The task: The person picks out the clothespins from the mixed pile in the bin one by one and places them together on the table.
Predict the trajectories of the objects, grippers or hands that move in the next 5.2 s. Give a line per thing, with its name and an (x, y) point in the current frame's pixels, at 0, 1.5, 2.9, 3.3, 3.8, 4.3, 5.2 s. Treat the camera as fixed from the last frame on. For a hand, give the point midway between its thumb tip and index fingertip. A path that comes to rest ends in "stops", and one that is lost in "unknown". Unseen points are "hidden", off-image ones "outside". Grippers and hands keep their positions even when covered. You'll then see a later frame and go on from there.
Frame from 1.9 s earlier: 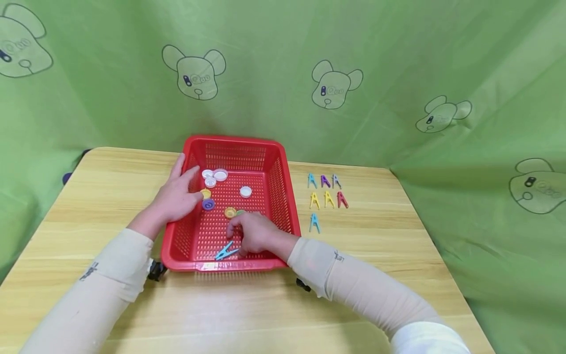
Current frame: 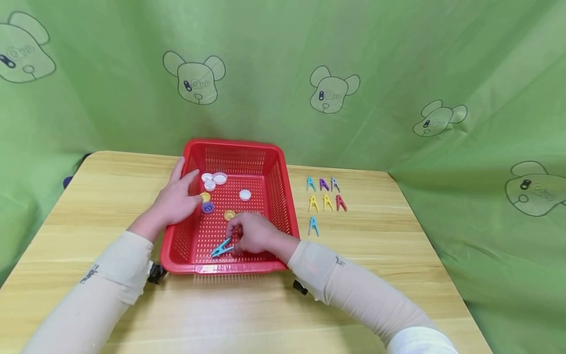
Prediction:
turquoise clothespin: (221, 250) (246, 199) (320, 200) (331, 210) (333, 219) (332, 222) (331, 224)
right hand: (245, 245) (269, 206) (336, 212) (345, 219) (347, 227) (347, 230) (346, 232)

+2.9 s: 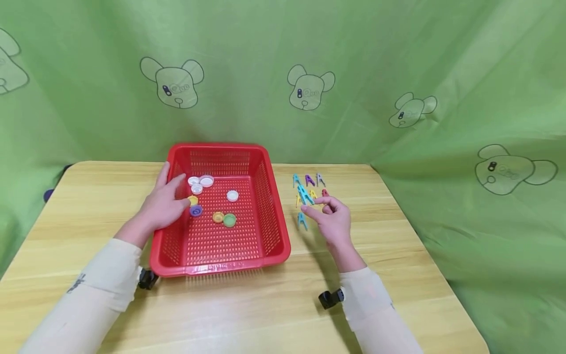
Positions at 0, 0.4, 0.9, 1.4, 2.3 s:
turquoise clothespin: (305, 195) (316, 204) (319, 213) (319, 216) (319, 217)
right hand: (321, 205) (331, 211) (334, 219) (334, 222) (333, 224)

